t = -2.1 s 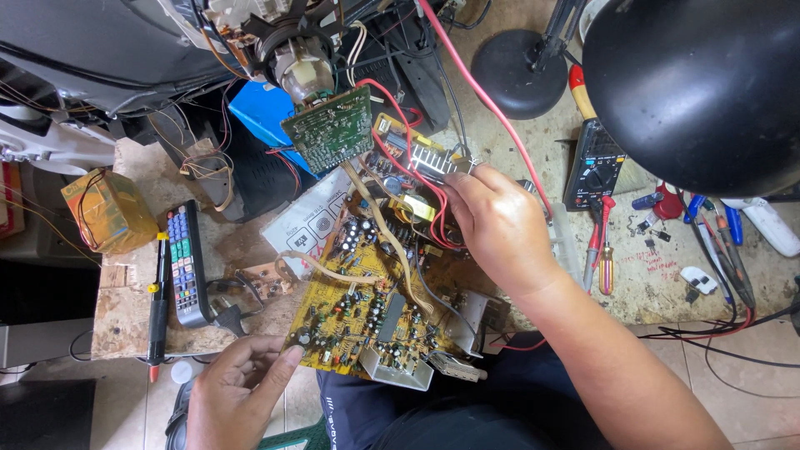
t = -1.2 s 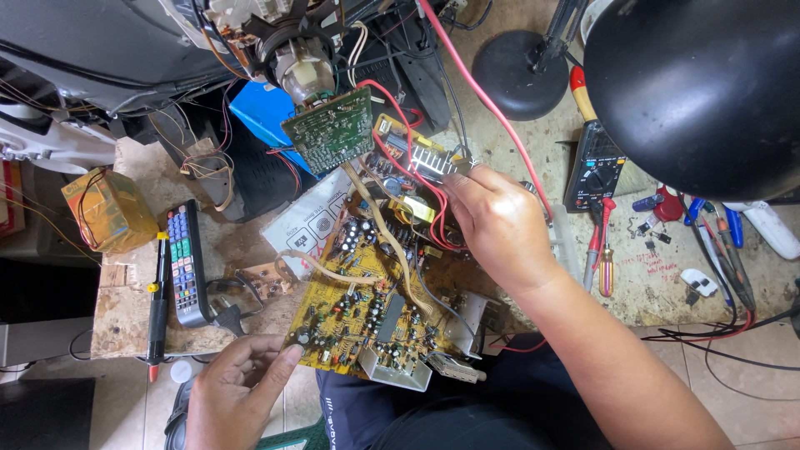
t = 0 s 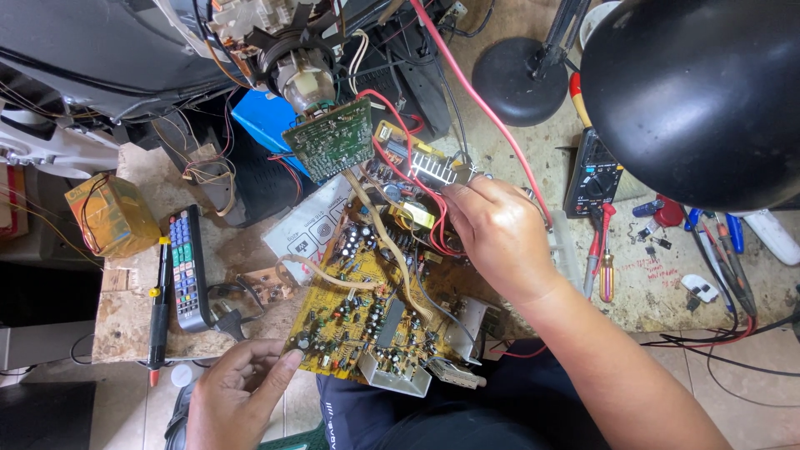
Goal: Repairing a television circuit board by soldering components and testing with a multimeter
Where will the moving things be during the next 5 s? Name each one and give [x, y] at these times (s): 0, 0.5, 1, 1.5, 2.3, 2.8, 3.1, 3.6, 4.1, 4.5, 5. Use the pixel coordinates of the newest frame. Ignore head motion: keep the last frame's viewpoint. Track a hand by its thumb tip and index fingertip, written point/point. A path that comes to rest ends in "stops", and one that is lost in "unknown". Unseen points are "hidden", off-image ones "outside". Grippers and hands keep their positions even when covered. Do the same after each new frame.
large TV circuit board: [382, 274] [382, 273] [383, 273] [383, 272] [360, 252] [383, 260] [382, 260] [359, 251] [362, 252] [370, 251] [389, 255]
clear plastic parts box: [566, 247] [566, 247] [566, 247] [566, 247] [566, 247] [566, 247] [566, 247] [562, 268] [656, 305] [663, 291] [663, 306]
metal tweezers: hidden hidden hidden hidden [712, 276] [716, 283] [718, 288] [722, 297] [722, 297] hidden hidden
left hand: [295, 358]/[285, 352] [296, 359]/[285, 351] [296, 358]/[287, 352] [296, 356]/[287, 347] [292, 369]/[263, 357] [336, 382]/[340, 379] [330, 389]/[345, 383] [345, 366]/[343, 377] [349, 373]/[344, 380] [347, 376]/[345, 384] [344, 389]/[348, 390]
right hand: [445, 199]/[447, 190] [446, 198]/[447, 189] [445, 197]/[448, 188] [444, 198]/[447, 188] [705, 280]/[712, 266] [510, 160]/[485, 155] [603, 250]/[600, 226] [557, 325]/[584, 303] [653, 378]/[692, 372] [663, 361]/[689, 346] [553, 178]/[528, 166]

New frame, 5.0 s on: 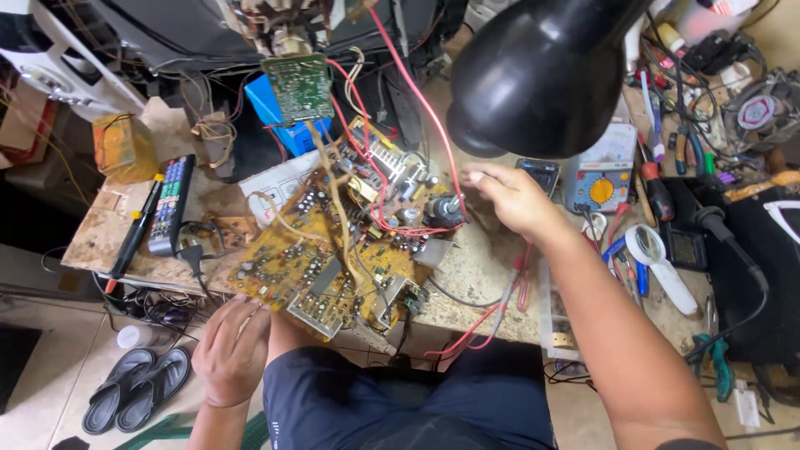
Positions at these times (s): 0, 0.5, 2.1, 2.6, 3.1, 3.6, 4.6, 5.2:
large TV circuit board: [346, 240] [342, 243] [334, 212] [328, 198] stops
clear plastic parts box: [555, 312] [555, 312] [555, 312] [555, 312] [555, 312] [579, 288] [571, 277] [571, 277]
soldering iron: [725, 235] [725, 235] [725, 235] [725, 235] [725, 235] [725, 235] [741, 295] [622, 341]
left hand: [265, 309]/[269, 313] [250, 315]/[259, 306] [233, 286]/[233, 284] [230, 278]/[225, 269] [339, 342]/[337, 339] [339, 307]/[349, 313] unknown
right hand: [477, 180]/[463, 171] [448, 172]/[437, 166] [437, 185]/[440, 179] [437, 183]/[437, 170] [565, 360]/[591, 330] [565, 338]/[589, 318] [747, 301]/[754, 293] [603, 409]/[577, 384]

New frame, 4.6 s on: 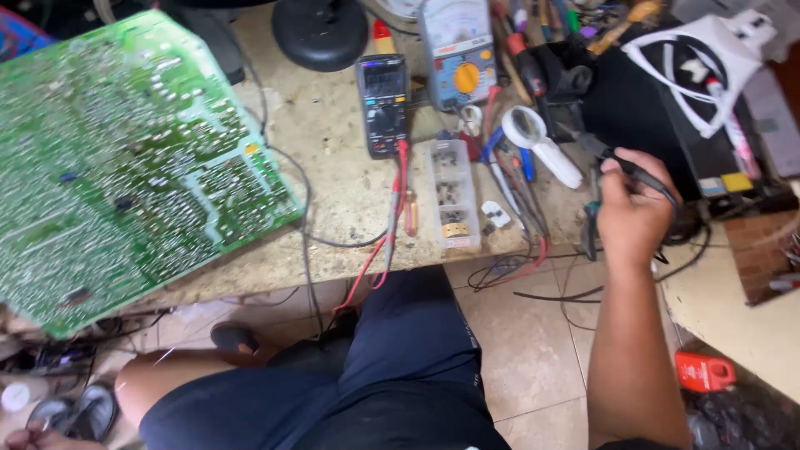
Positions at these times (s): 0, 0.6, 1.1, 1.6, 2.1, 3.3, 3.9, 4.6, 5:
soldering iron: [615, 160] [505, 245] [337, 317] [348, 305] [418, 221] [371, 212] [364, 212] stops
solder wire: hidden [290, 396] [267, 374] [274, 366] [204, 300] [224, 257] [227, 264] [229, 258] [229, 258]
right hand: [615, 165]/[620, 155] [494, 322]/[469, 303] [318, 372]/[313, 373] [325, 354]/[320, 355] [397, 263]/[412, 227] [355, 212]/[357, 204] [342, 215]/[347, 207] stops

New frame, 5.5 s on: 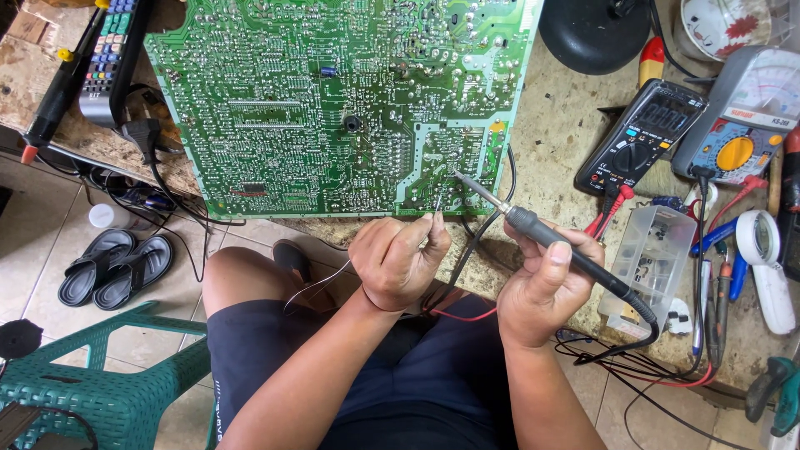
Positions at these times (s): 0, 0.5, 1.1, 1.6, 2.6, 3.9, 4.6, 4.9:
soldering iron: [552, 241] [552, 241] [576, 238] [556, 235] stops
solder wire: [428, 231] [428, 228] [421, 199] [429, 203] [427, 199] [429, 195] stops
left hand: [433, 215]/[431, 221] [434, 212]/[434, 219] [423, 203]/[423, 196] [430, 203]/[426, 200] [430, 200]/[428, 199] [428, 198]/[429, 193] stops
right hand: [563, 246]/[561, 236] [564, 246]/[562, 236] [590, 251]/[581, 232] [571, 240]/[564, 226] [574, 237]/[565, 221] [577, 237]/[568, 222] [569, 236]/[562, 222] [570, 235]/[561, 222]

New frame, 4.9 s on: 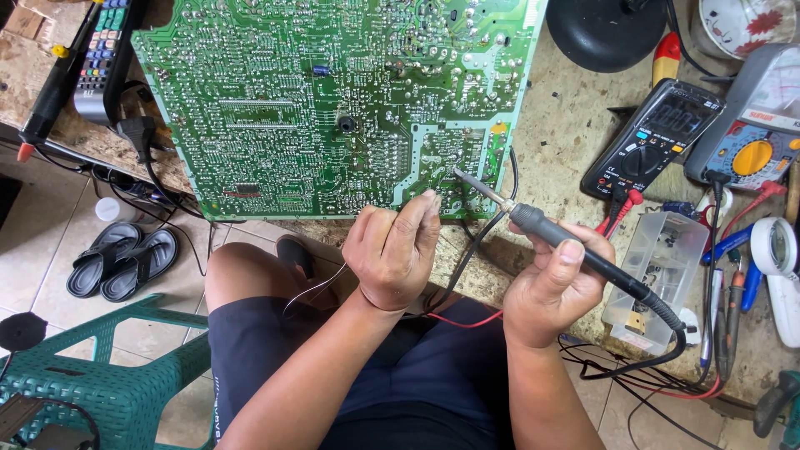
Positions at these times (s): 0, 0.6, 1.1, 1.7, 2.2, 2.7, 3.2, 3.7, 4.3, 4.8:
left hand: [431, 199]/[430, 196] [416, 202]/[414, 195] [419, 196]/[419, 194] [423, 195]/[422, 192] [424, 195]/[422, 191] [422, 196]/[418, 189] [425, 195]/[422, 191] stops

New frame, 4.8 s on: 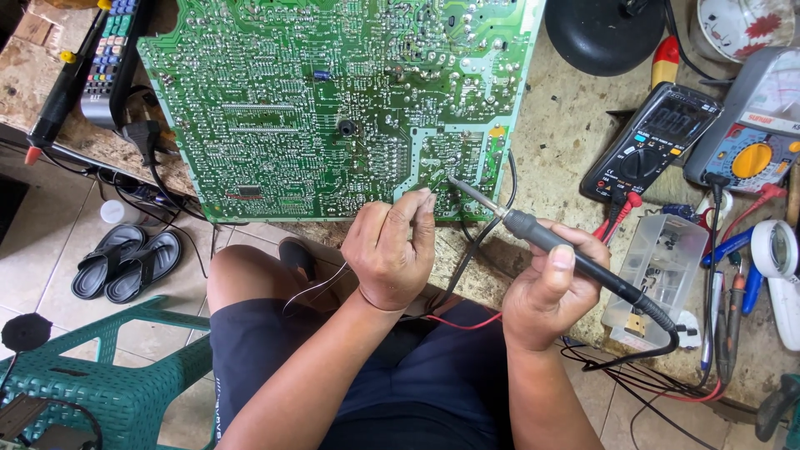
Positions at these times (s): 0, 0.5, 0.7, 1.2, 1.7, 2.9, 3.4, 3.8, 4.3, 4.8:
soldering iron: [551, 244] [550, 243] [549, 243] [562, 247] [551, 242] [576, 252] [596, 251] [563, 254] [543, 265] [541, 264]
solder wire: [428, 193] [429, 190] [429, 190] [419, 193] [428, 185] [424, 198] [431, 194] [337, 267] stops
right hand: [567, 248]/[560, 234] [565, 247]/[559, 233] [566, 246]/[559, 233] [580, 259]/[573, 241] [562, 247]/[559, 231] [592, 267]/[589, 245] [589, 258]/[600, 241] [551, 281]/[572, 257] [530, 295]/[544, 263] [526, 293]/[540, 260]

